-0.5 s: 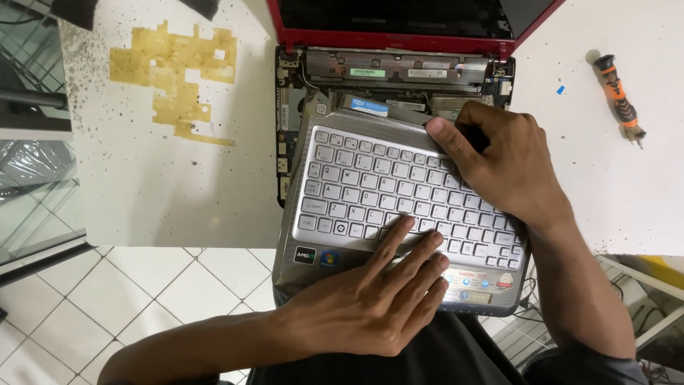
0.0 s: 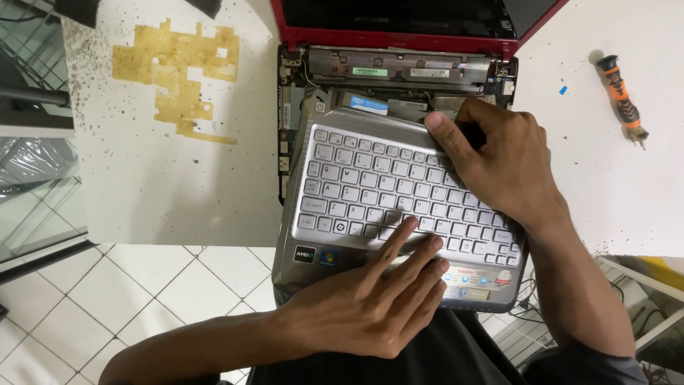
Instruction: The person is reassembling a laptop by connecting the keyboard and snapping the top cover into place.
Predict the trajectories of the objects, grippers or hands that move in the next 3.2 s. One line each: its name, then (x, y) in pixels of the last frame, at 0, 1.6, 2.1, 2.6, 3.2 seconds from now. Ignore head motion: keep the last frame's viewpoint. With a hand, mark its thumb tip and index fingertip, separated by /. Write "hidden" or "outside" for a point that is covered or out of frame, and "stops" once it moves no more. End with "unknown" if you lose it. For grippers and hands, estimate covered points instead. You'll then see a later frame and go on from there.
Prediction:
silver laptop top cover with keyboard: (404, 204) (504, 52) (416, 33) (410, 34) (436, 40)
right hand: (431, 120)/(469, 151) (613, 38)/(588, 45) (600, 5)/(588, 8) (561, 30)/(555, 43) (571, 42)/(566, 55)

